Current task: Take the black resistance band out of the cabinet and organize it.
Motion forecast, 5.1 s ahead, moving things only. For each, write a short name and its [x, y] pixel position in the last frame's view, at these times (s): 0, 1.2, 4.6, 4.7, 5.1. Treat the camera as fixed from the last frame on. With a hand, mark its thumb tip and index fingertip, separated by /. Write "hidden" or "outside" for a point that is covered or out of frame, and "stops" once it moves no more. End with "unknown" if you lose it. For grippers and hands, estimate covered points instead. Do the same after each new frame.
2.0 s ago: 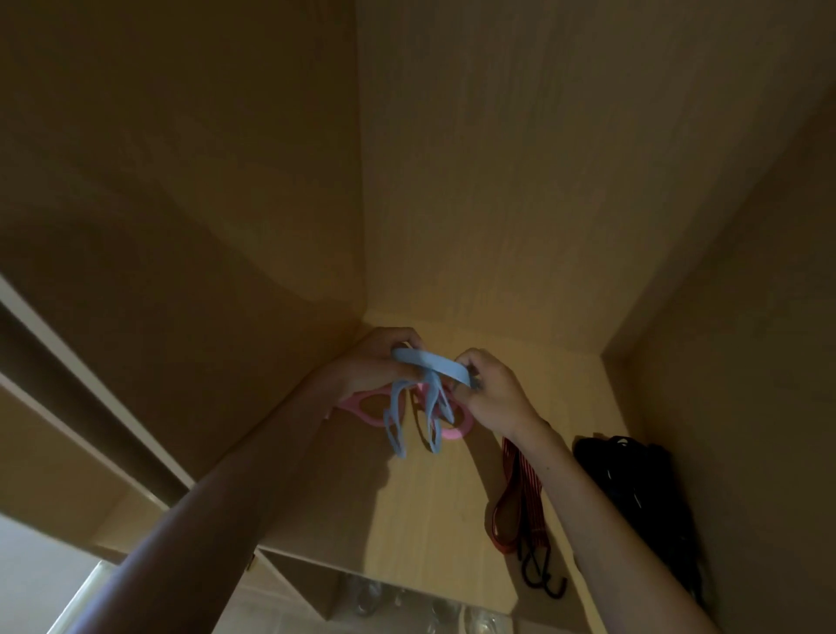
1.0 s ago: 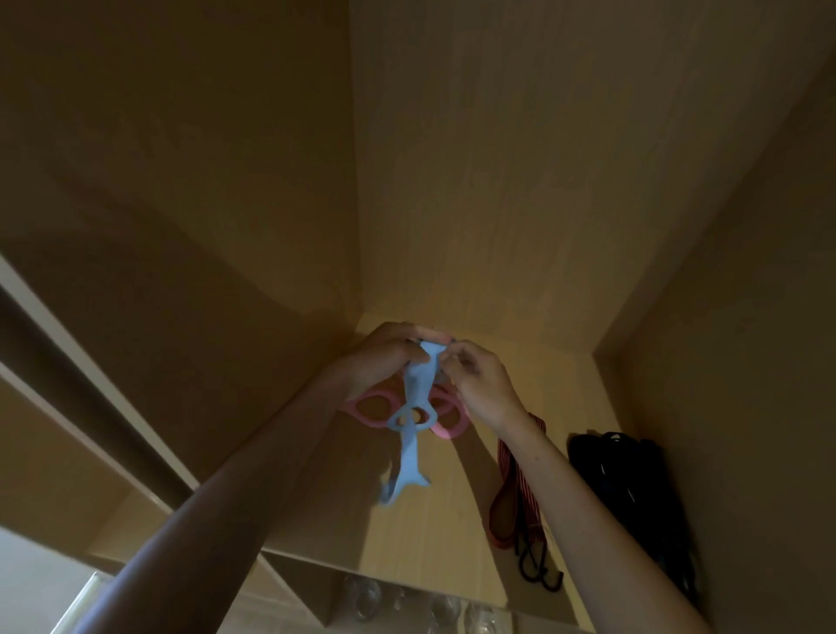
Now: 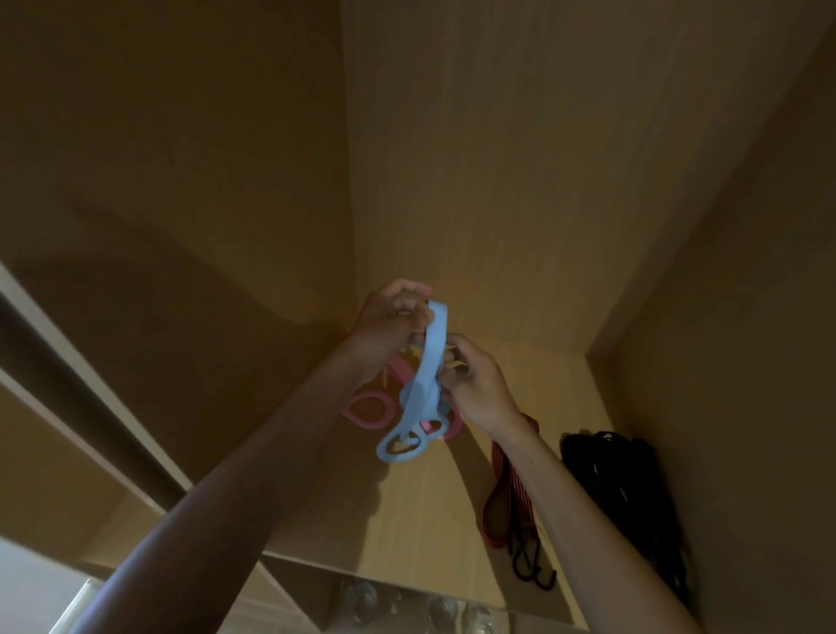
light blue resistance band: [423, 386] [446, 393] [443, 507] stops
pink resistance band: [387, 400] [387, 400] [367, 369] [374, 376] [388, 376]
left hand: [431, 312]/[434, 294] [422, 352]/[432, 344] unknown
right hand: [440, 367]/[423, 341] [446, 401]/[453, 399] [419, 376]/[409, 356] [420, 379]/[409, 361] [431, 385]/[415, 370]

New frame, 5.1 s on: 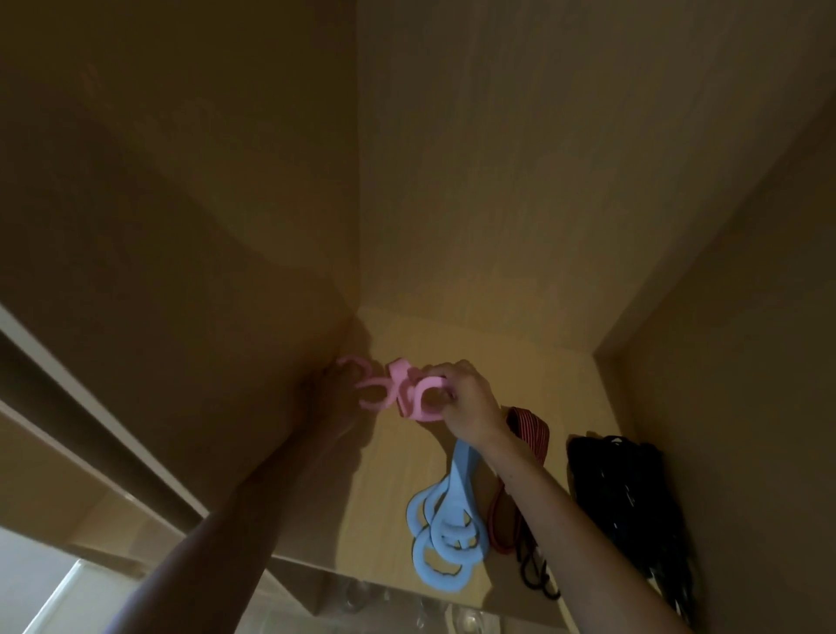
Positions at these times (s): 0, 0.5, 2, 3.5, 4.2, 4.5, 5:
pink resistance band: [400, 388] [437, 317] [453, 322] [421, 376] [361, 458] [359, 493] [370, 471]
left hand: [361, 389]/[359, 376] [425, 286]/[436, 282] [402, 312]/[389, 320] [408, 337]/[422, 328] [357, 384]/[355, 377] [360, 417]/[361, 404] [414, 429]/[412, 417]
right hand: [439, 390]/[423, 373] [459, 292]/[446, 277] [449, 323]/[459, 322] [375, 403]/[389, 382] [339, 432]/[377, 431] [353, 451]/[380, 443] [492, 439]/[491, 424]

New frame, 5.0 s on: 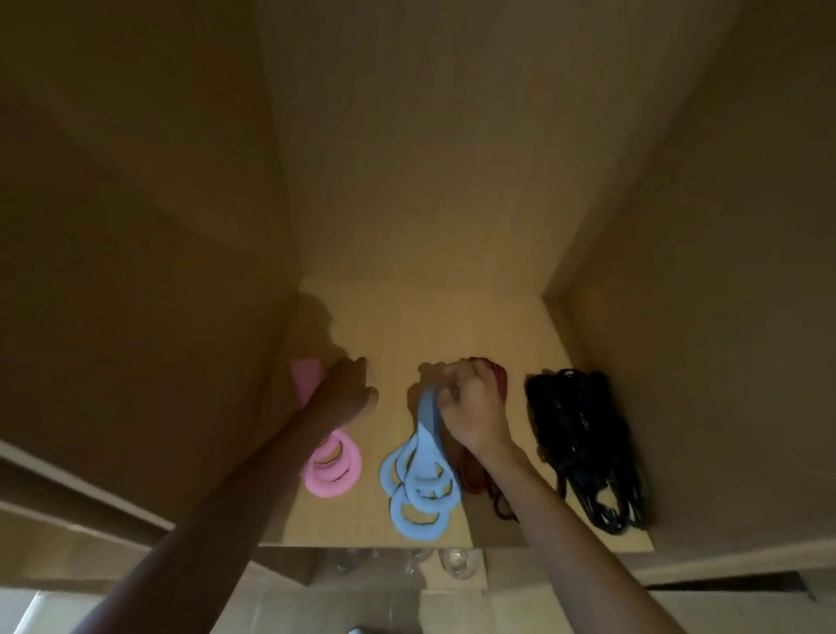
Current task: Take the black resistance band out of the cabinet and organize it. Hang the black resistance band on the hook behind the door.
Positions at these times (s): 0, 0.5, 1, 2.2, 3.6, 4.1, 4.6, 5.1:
black resistance band with hooks: [584, 442] [584, 431] [590, 443] [698, 600] outside outside hidden outside
left hand: [369, 388]/[365, 377] [454, 388]/[458, 385] [484, 393]/[486, 386] [644, 543]/[619, 555] outside outside outside outside
right hand: [445, 384]/[442, 371] [543, 418]/[615, 398] [538, 429]/[580, 420] [641, 557]/[661, 550] outside outside unknown

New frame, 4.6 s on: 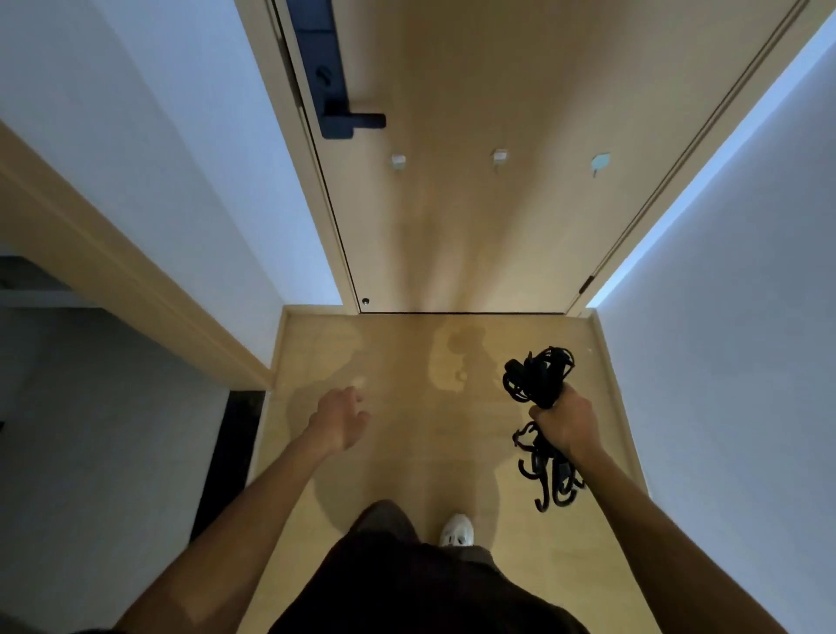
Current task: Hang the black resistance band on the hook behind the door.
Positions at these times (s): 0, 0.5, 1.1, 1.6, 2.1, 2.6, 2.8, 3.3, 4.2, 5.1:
black resistance band with hooks: [545, 416] [504, 283] [468, 131] outside outside outside outside outside outside hidden
left hand: [366, 411]/[359, 402] [356, 311]/[356, 310] [419, 112]/[422, 128] outside outside outside outside outside outside unknown
right hand: [534, 410]/[544, 392] [500, 281]/[504, 270] [459, 133]/[468, 130] outside outside outside outside outside outside unknown

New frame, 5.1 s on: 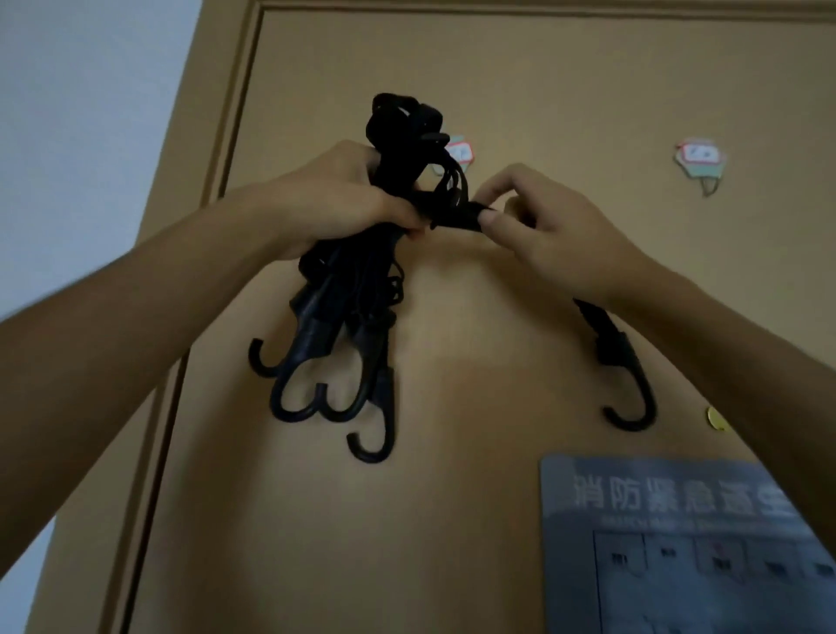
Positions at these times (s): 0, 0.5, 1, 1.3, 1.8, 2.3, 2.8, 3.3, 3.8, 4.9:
black resistance band with hooks: [362, 268] [373, 218] [373, 274] [326, 303] [340, 513] outside outside [748, 588] [662, 395] [632, 269]
black resistance band with hooks: [470, 222] [468, 178] [462, 287] [441, 291] [451, 278] stops
black resistance band with hooks: hidden hidden hidden hidden hidden [717, 614] outside outside [774, 342] [713, 294]
left hand: [426, 225]/[434, 212] [426, 152]/[417, 140] [426, 212]/[424, 199] [379, 245]/[381, 253] [415, 398]/[397, 396] [688, 540]/[684, 626] [783, 535]/[796, 610] outside/[822, 476] [756, 330]/[734, 360] [706, 208]/[685, 207]
right hand: [483, 209]/[476, 210] [469, 157]/[482, 154] [464, 193]/[479, 201] [478, 226]/[477, 193] [384, 416]/[393, 338] [705, 533]/[668, 530] outside [782, 461]/[759, 455] [817, 316]/[785, 339] [737, 188]/[740, 199]

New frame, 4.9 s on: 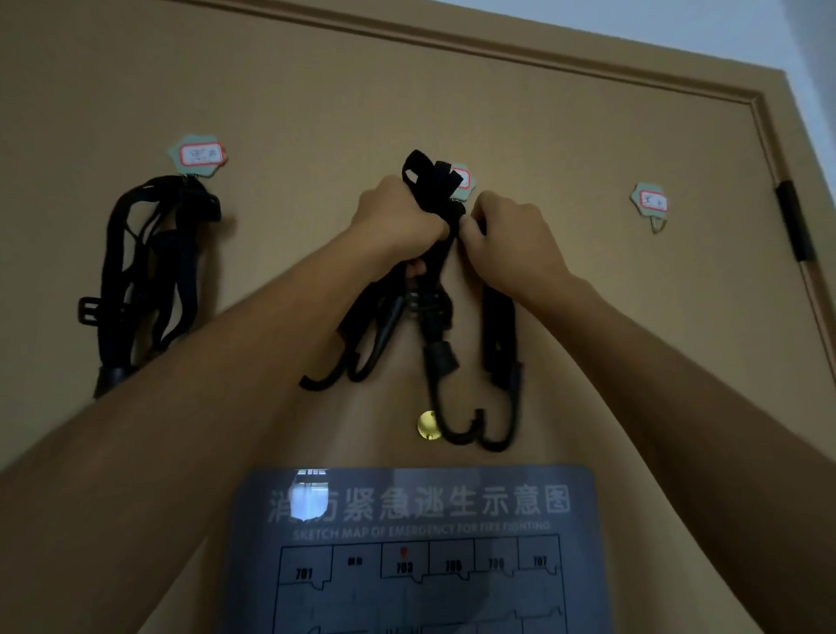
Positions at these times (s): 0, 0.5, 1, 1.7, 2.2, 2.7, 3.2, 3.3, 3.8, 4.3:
black resistance band with hooks: [385, 281] [351, 361] outside outside [499, 620] [594, 599] [733, 493] [737, 466] [729, 334] [676, 220]
left hand: [441, 227]/[431, 225] [414, 253]/[402, 295] [476, 531]/[505, 582] outside outside outside [707, 479]/[714, 477] [706, 455]/[712, 458] [734, 329]/[713, 329] [671, 215]/[651, 204]
right hand: [467, 211]/[480, 221] [519, 282]/[507, 286] [474, 509]/[456, 540] outside outside/[506, 566] [617, 629]/[581, 616] [787, 492]/[758, 503] [773, 460]/[779, 483] [760, 327]/[710, 324] [703, 214]/[699, 212]

